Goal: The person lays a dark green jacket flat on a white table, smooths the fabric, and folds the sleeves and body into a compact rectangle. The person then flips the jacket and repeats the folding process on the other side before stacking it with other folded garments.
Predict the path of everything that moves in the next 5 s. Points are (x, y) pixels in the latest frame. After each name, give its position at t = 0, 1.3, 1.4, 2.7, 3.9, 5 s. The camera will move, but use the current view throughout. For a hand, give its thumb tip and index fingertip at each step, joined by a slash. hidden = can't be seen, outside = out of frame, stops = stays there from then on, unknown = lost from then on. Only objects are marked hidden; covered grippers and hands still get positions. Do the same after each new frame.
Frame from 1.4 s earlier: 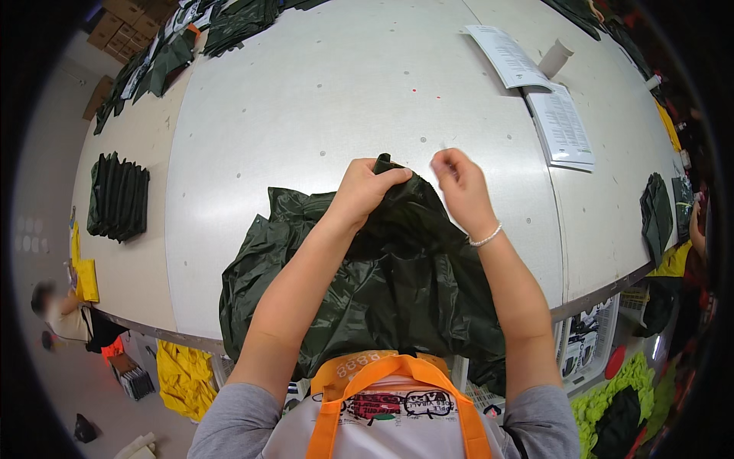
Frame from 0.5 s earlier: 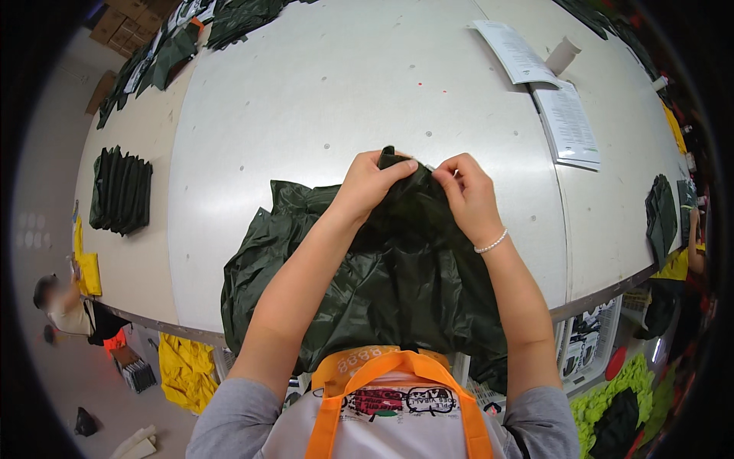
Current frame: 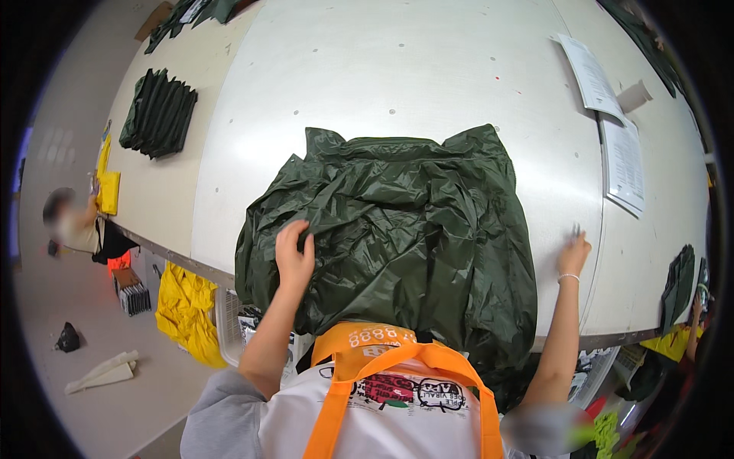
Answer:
dark green jacket: (390, 235) (392, 447) outside (355, 226) (391, 199) (401, 223)
small thread snips: (576, 234) (594, 256) stops
left hand: (310, 235)/(306, 222) outside outside unknown
right hand: (572, 242)/(584, 231) (457, 370)/(459, 361) (477, 389)/(481, 379) unknown

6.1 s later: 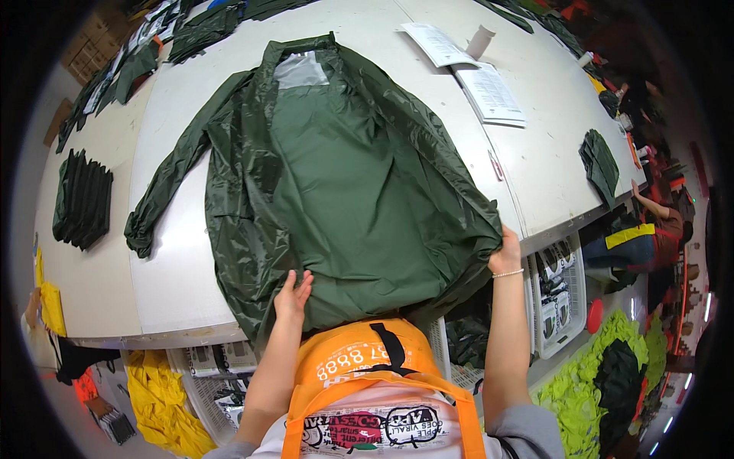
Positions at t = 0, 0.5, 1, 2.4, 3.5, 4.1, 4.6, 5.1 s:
dark green jacket: (344, 189) (353, 189) (362, 173) (380, 156) (390, 142) stops
small thread snips: (495, 165) (495, 165) (495, 165) (446, 186) (448, 182) (423, 164) (421, 162) (516, 164)
left hand: (292, 271)/(299, 272) (284, 271)/(302, 276) (397, 194)/(398, 199) (418, 181)/(420, 186) (405, 165)/(409, 169) (402, 180)/(405, 186) (397, 198)/(398, 203) (295, 396)/(284, 410)
right hand: (491, 217)/(481, 209) (472, 228)/(483, 208) (466, 173)/(467, 174) (442, 191)/(449, 181) (445, 187)/(450, 178) (421, 171)/(427, 163) (422, 167)/(427, 161) (513, 165)/(520, 164)

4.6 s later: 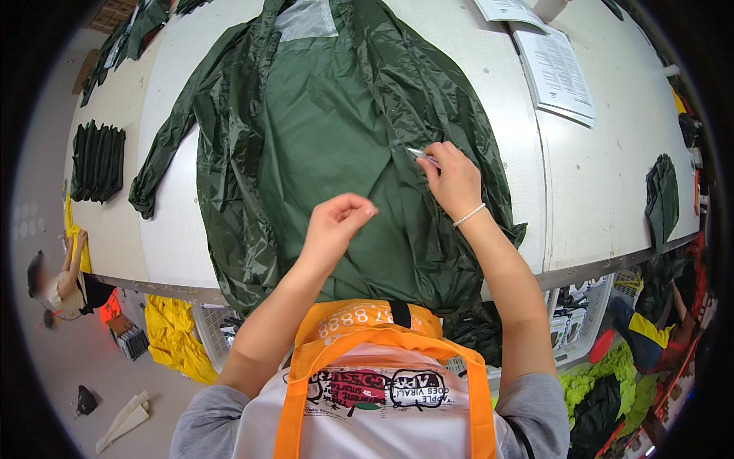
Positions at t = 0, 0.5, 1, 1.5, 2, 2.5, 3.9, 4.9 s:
dark green jacket: (338, 149) (338, 149) (283, 228) (277, 241) (293, 236) (321, 201) (289, 209) (284, 218)
small thread snips: (422, 156) (563, 166) (568, 173) stops
left hand: (367, 213)/(369, 216) (269, 359)/(261, 366) (264, 286)/(278, 286) (253, 304)/(292, 304) (266, 293)/(281, 285) (271, 287)/(275, 286) (313, 273)/(318, 277) (299, 290)/(303, 288)
right hand: (424, 161)/(433, 154) (558, 167)/(568, 167) (354, 295)/(350, 288) (266, 290)/(273, 291) (271, 290)/(280, 285) (470, 257)/(485, 248) (308, 295)/(315, 294) (308, 298)/(312, 297)

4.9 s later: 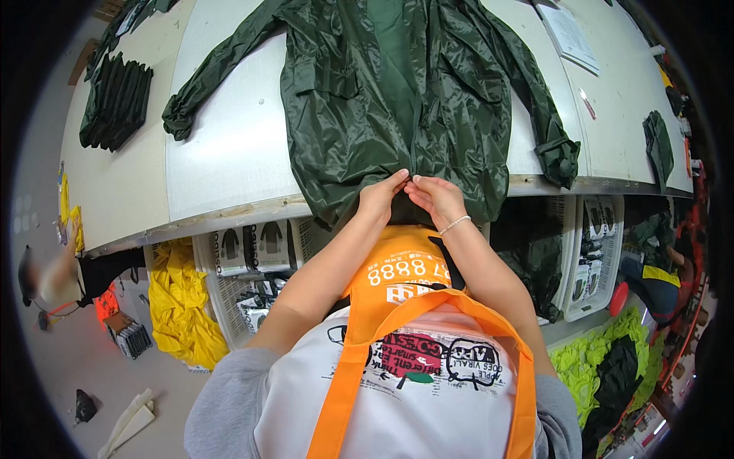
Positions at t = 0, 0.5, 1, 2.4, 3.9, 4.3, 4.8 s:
dark green jacket: (399, 92) (398, 90) (404, 88) (407, 80) (390, 60) (382, 29) (388, 47)
left hand: (403, 173)/(404, 174) (405, 195)/(390, 196) (423, 237)/(416, 243) (290, 137)/(285, 153) outside/(321, 2) outside (383, 30)/(386, 20)
right hand: (416, 177)/(417, 180) (412, 185)/(414, 187) (415, 88)/(408, 84) (501, 51)/(511, 54) outside outside (399, 74)/(402, 71)

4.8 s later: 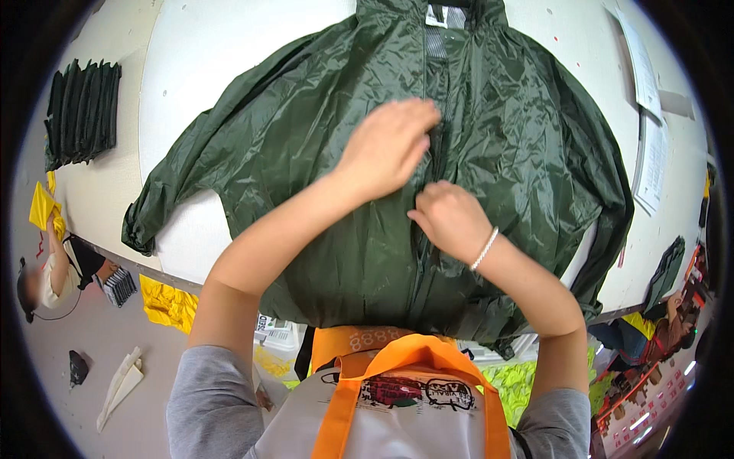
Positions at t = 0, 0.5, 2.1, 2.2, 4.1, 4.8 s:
dark green jacket: (419, 166) (425, 183) (423, 163) (422, 164) (411, 177) (404, 189)
left hand: (422, 135)/(433, 111) (399, 195)/(411, 173) (413, 35)/(400, 44) (414, 33)/(402, 44) (414, 133)/(405, 146) (291, 268)/(265, 241)
right hand: (419, 215)/(426, 207) (422, 269)/(426, 258) (424, 38)/(428, 34) (424, 38)/(427, 35) (408, 152)/(415, 148) (499, 288)/(524, 272)

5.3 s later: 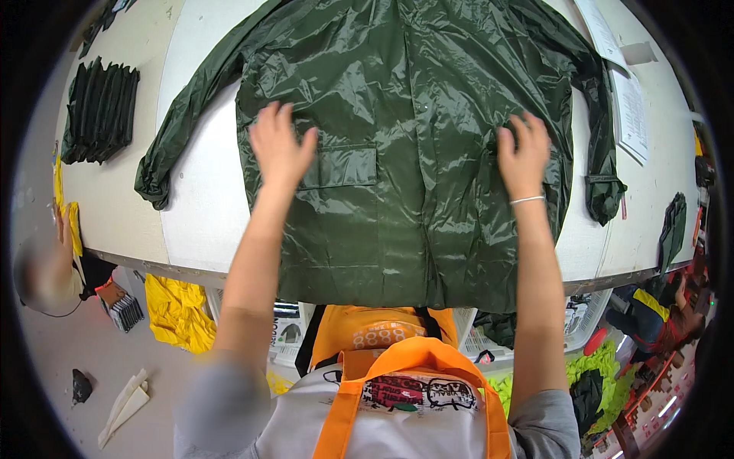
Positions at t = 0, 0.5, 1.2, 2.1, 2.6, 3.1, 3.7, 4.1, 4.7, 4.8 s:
dark green jacket: (407, 126) (411, 116) (406, 120) (417, 138) (420, 150) (423, 177) (430, 179) stops
left hand: (316, 131)/(294, 107) (417, 108)/(410, 123) (412, 102)/(407, 111) (417, 208)/(411, 216) (409, 254)/(405, 221) (422, 287)/(401, 293) (425, 259)/(406, 259) (421, 273)/(407, 269) (423, 276)/(411, 281) (423, 278)/(413, 278)
right hand: (496, 137)/(511, 118) (428, 117)/(429, 115) (417, 120)/(424, 114) (413, 224)/(422, 220) (418, 201)/(426, 192) (435, 293)/(442, 294) (432, 265)/(441, 259) (427, 290)/(430, 283) (418, 290)/(425, 290) (420, 290)/(426, 291)

